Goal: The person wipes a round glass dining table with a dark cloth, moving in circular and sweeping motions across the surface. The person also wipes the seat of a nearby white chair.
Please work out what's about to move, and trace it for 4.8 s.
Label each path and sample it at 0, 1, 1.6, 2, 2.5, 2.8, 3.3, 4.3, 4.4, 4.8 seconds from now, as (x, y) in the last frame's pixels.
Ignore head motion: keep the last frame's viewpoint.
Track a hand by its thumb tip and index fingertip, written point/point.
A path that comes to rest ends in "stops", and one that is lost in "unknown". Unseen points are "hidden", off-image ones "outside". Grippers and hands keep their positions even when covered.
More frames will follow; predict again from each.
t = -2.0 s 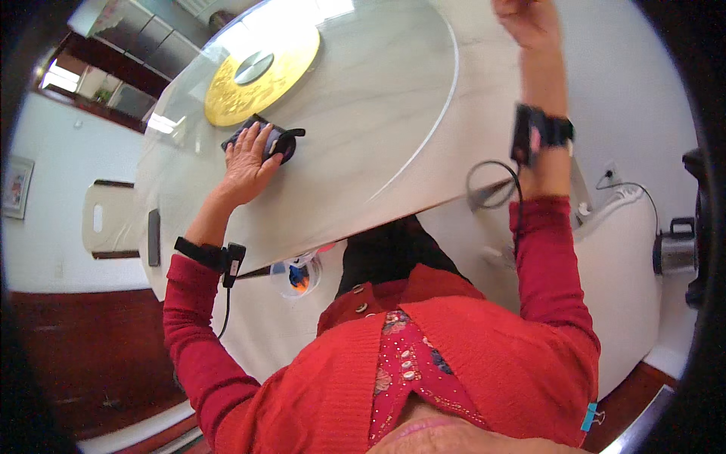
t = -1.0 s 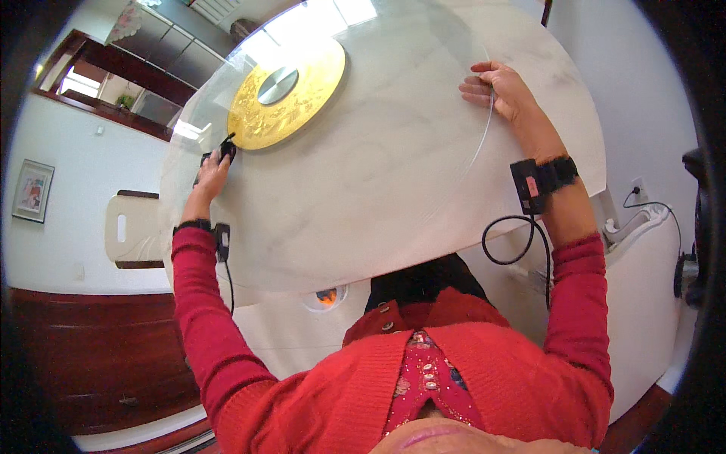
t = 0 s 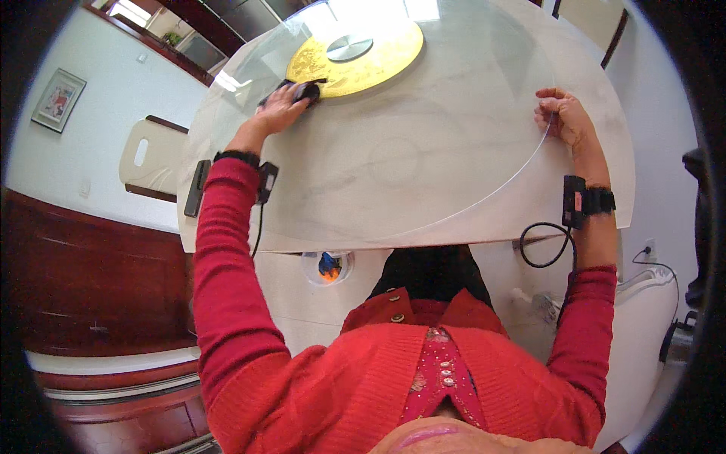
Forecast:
dark grey cloth: (296, 93) (266, 108) (439, 96) (305, 94) (351, 60) (449, 84) (258, 88) (382, 37) (343, 48) (293, 95)
left hand: (310, 102)/(299, 83) (285, 113)/(277, 102) (455, 123)/(449, 88) (318, 105)/(313, 84) (366, 68)/(356, 58) (457, 109)/(458, 76) (267, 86)/(253, 84) (397, 44)/(387, 28) (356, 53)/(346, 39) (305, 102)/(295, 84)
right hand: (542, 100)/(538, 93) (553, 94)/(556, 91) (554, 93)/(555, 92) (556, 101)/(557, 98) (555, 94)/(563, 89) (554, 94)/(558, 91) (549, 106)/(560, 104) (545, 103)/(554, 101) (545, 101)/(553, 99) (544, 94)/(547, 100)

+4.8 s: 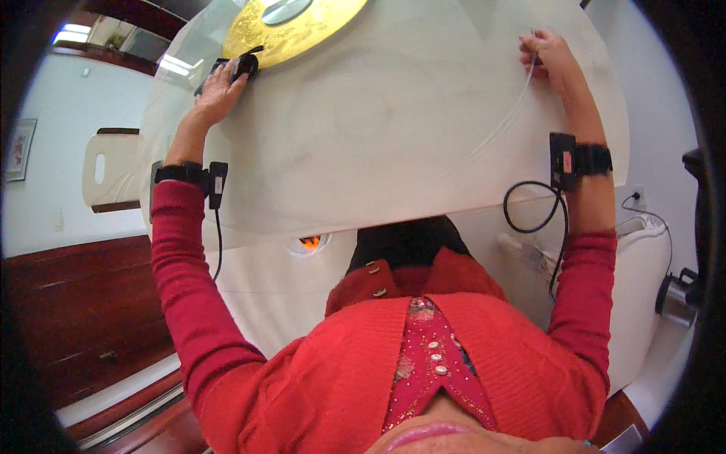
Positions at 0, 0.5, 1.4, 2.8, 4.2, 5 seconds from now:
dark grey cloth: (233, 70) (436, 69) (246, 160) (363, 60) (427, 97) (359, 55)
left hand: (245, 75)/(233, 57) (448, 102)/(449, 60) (264, 186)/(252, 142) (378, 91)/(373, 48) (425, 144)/(442, 92) (365, 79)/(365, 41)
right hand: (519, 33)/(522, 40) (518, 31)/(524, 37) (522, 25)/(528, 29) (518, 25)/(525, 29) (526, 31)/(541, 23) (523, 30)/(536, 22)

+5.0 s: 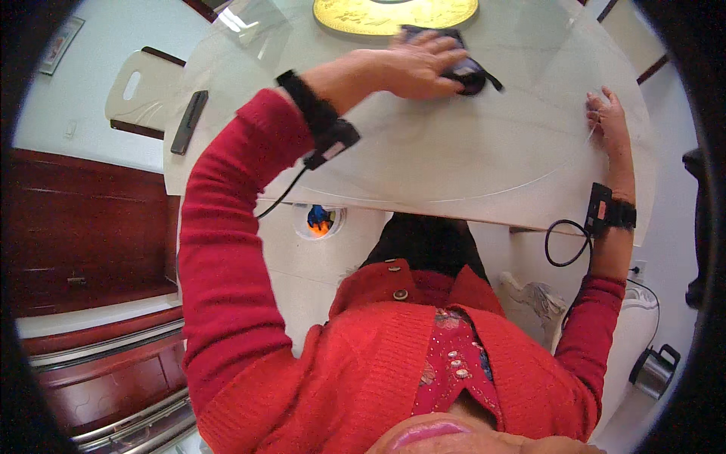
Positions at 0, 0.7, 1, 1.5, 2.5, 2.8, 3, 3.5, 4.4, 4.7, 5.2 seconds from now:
dark grey cloth: (449, 60) (280, 74) (340, 152) (245, 106) (244, 58) (299, 13) outside (513, 18) (277, 120) (350, 146) (472, 139)
left hand: (449, 83)/(457, 51) (287, 93)/(282, 66) (324, 184)/(343, 137) (252, 124)/(248, 95) (256, 59)/(244, 50) (310, 17)/(293, 10) outside (525, 36)/(519, 14) (281, 154)/(284, 111) (358, 189)/(363, 132) (463, 177)/(487, 137)
right hand: (587, 91)/(598, 87) (582, 92)/(596, 89) (588, 92)/(596, 91) (586, 95)/(591, 101) (586, 94)/(597, 93) (584, 98)/(595, 95) (581, 99)/(595, 98) (579, 97)/(593, 98) (582, 91)/(597, 92) stops

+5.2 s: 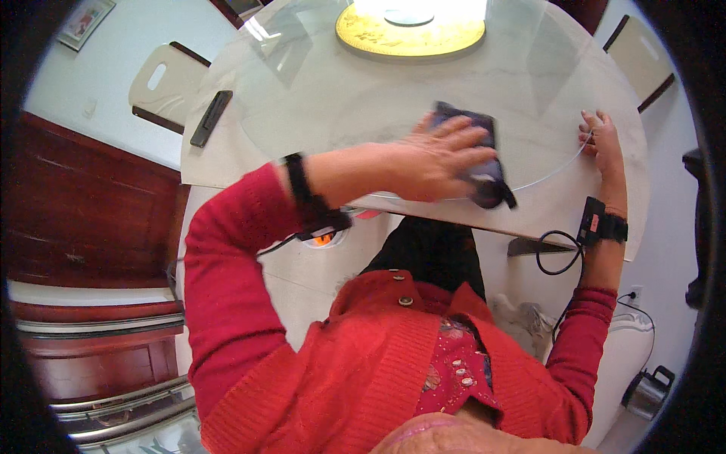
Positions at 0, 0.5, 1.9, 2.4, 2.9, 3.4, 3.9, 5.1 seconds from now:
dark grey cloth: (473, 153) (266, 72) (417, 3) (524, 71) (296, 102) (361, 136) (394, 101) (367, 118)
left hand: (463, 188)/(487, 152) (276, 78)/(270, 66) (426, 8)/outside (521, 91)/(536, 73) (301, 130)/(311, 96) (363, 172)/(369, 127) (387, 126)/(404, 96) (358, 148)/(375, 112)
right hand: (583, 110)/(595, 111) (586, 116)/(593, 119) (576, 128)/(592, 131) (573, 120)/(590, 122) (577, 117)/(591, 119) (580, 109)/(595, 113) (588, 112)/(597, 117) (587, 116)/(598, 117)

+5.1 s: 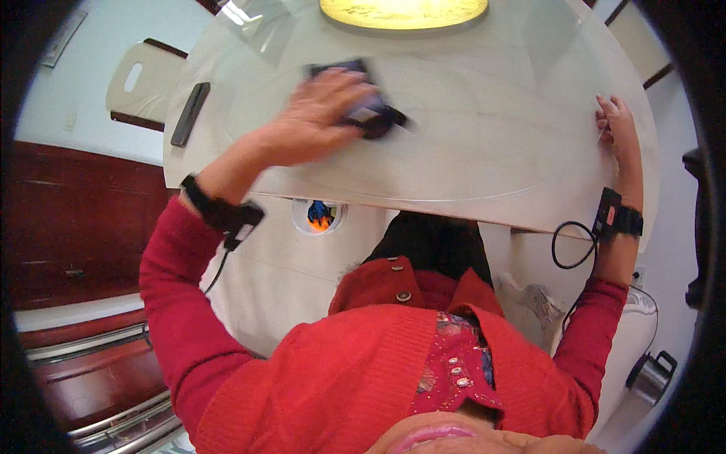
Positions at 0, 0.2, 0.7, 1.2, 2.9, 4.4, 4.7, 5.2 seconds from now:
dark grey cloth: (356, 99) (250, 92) (326, 126) (456, 87) (273, 138) (329, 170) (392, 195) (246, 129)
left hand: (348, 132)/(365, 91) (260, 108)/(255, 79) (337, 166)/(335, 113) (446, 125)/(468, 88) (284, 167)/(274, 127) (328, 197)/(330, 156) (383, 244)/(409, 199) (254, 115)/(243, 90)

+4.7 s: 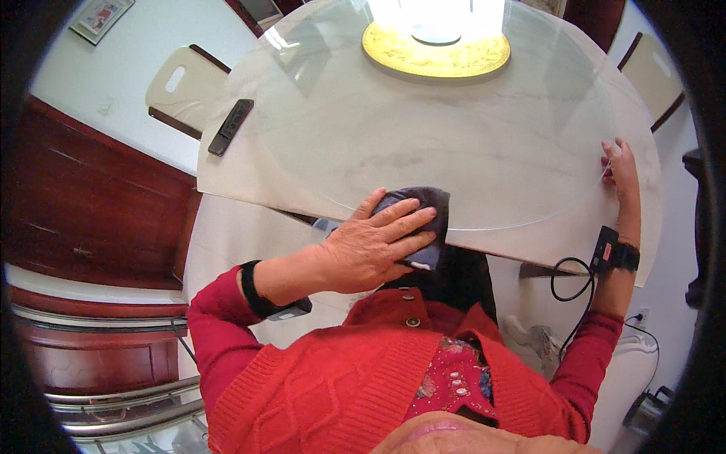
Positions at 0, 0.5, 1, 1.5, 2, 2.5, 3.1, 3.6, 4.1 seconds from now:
dark grey cloth: (414, 225) (283, 150) (310, 171) (482, 278) (567, 277) (629, 214) (611, 163) (557, 201) (606, 225)
left hand: (401, 269)/(429, 230) (292, 138)/(284, 113) (315, 151)/(305, 139) (481, 253)/(492, 237) (501, 305)/(528, 258) (337, 215)/(339, 193) (369, 212)/(358, 180) (363, 209)/(349, 190) (348, 213)/(340, 188)
right hand: (603, 139)/(613, 138) (605, 144)/(616, 144) (600, 134)/(602, 134) (598, 211)/(621, 184) (578, 276)/(595, 248) (626, 229)/(639, 212) (604, 178)/(611, 160) (535, 235)/(555, 200) (596, 254)/(609, 237)

